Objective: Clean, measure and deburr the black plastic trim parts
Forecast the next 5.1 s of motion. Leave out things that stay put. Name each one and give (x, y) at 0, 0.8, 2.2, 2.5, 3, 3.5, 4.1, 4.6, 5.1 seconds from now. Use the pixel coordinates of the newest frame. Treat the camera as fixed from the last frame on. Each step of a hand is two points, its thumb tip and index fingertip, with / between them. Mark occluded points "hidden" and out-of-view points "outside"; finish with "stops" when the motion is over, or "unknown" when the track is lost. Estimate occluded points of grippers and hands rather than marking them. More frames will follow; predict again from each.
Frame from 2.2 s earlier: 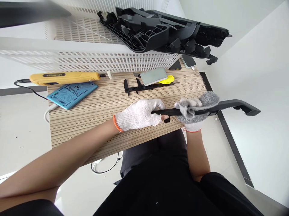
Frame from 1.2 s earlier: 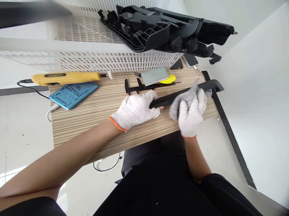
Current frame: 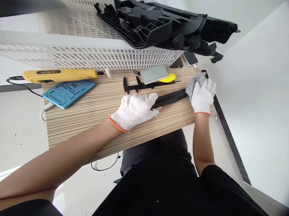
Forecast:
long black plastic trim strip: (181, 95) (184, 94) (182, 89) (176, 91) (175, 93) (178, 89) (178, 88) (179, 89) (176, 91)
grey wiping cloth: (195, 85) (209, 88) (178, 103) (178, 100) (177, 103) (174, 106) (175, 105) (166, 110) (178, 100)
right hand: (193, 85)/(202, 80) (210, 86)/(213, 84) (178, 103)/(187, 91) (178, 99)/(181, 90) (180, 99)/(179, 92) (179, 99)/(178, 94) (180, 98)/(177, 93) (172, 101)/(168, 99) (182, 94)/(184, 86)

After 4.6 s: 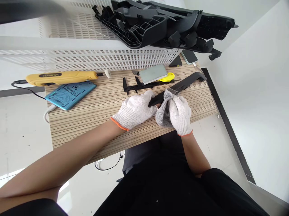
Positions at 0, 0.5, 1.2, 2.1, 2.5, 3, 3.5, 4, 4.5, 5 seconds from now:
long black plastic trim strip: (178, 88) (175, 89) (171, 100) (178, 103) (180, 103) (197, 99) (181, 106) (184, 103) (203, 93) (184, 97)
grey wiping cloth: (165, 109) (178, 98) (179, 105) (187, 103) (191, 105) (167, 120) (192, 110) (197, 106) (169, 111) (198, 94)
left hand: (157, 105)/(152, 98) (158, 106)/(152, 100) (160, 110)/(154, 103) (163, 112)/(156, 105) (163, 114)/(156, 106) (164, 115)/(157, 109) (164, 115)/(158, 108) (163, 115)/(157, 107) (161, 113)/(155, 105) (160, 109)/(154, 104)
right hand: (171, 99)/(167, 98) (181, 92)/(184, 84) (184, 95)/(183, 91) (189, 93)/(188, 93) (192, 97)/(190, 97) (165, 108)/(164, 108) (196, 101)/(193, 97) (199, 98)/(196, 95) (166, 102)/(171, 96) (196, 87)/(201, 82)

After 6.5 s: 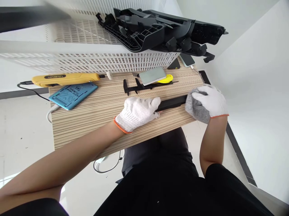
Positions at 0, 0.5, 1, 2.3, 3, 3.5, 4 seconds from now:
long black plastic trim strip: (182, 100) (201, 95) (184, 103) (179, 104) (161, 108) (204, 109) (177, 110)
grey wiping cloth: (197, 107) (172, 115) (207, 109) (195, 110) (177, 114) (172, 117) (193, 112)
left hand: (154, 111)/(152, 105) (154, 110)/(149, 105) (155, 113)/(151, 106) (155, 112)/(151, 105) (158, 113)/(151, 104) (161, 113)/(151, 102) (161, 113)/(151, 99)
right hand: (191, 93)/(193, 92) (165, 100)/(169, 102) (203, 95)/(202, 96) (191, 95)/(191, 95) (170, 100)/(172, 104) (159, 104)/(163, 105) (186, 101)/(188, 100)

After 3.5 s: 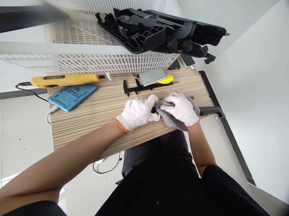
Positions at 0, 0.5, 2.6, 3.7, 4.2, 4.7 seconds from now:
long black plastic trim strip: (204, 110) (177, 111) (186, 108) stops
grey wiping cloth: (173, 118) (193, 113) hidden (220, 111) (218, 111) (215, 112)
left hand: (161, 113)/(152, 103) (162, 114)/(152, 100) (161, 112)/(151, 112) stops
right hand: (160, 105)/(163, 105) (186, 102)/(188, 100) unknown

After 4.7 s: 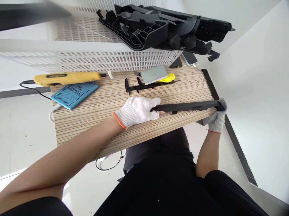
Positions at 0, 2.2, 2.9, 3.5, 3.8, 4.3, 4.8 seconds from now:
long black plastic trim strip: (187, 106) (186, 104) (186, 104) (173, 106) (186, 105) (184, 104) (181, 100)
grey wiping cloth: (217, 112) hidden hidden (208, 110) (216, 112) (192, 105) (187, 101)
left hand: (161, 112)/(153, 110) (160, 111)/(152, 109) (160, 110)/(153, 108) (161, 110)/(152, 107) (161, 110)/(152, 107) (161, 109)/(151, 106) (160, 106)/(151, 105)

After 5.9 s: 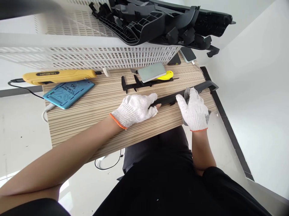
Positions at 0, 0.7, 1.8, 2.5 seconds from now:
long black plastic trim strip: (180, 95) (172, 98) (166, 101) (180, 97)
grey wiping cloth: (187, 98) (181, 112) (177, 116) (188, 113)
right hand: (178, 94)/(186, 93) (180, 95)/(179, 93) (173, 95)/(174, 93) (187, 94)/(187, 90)

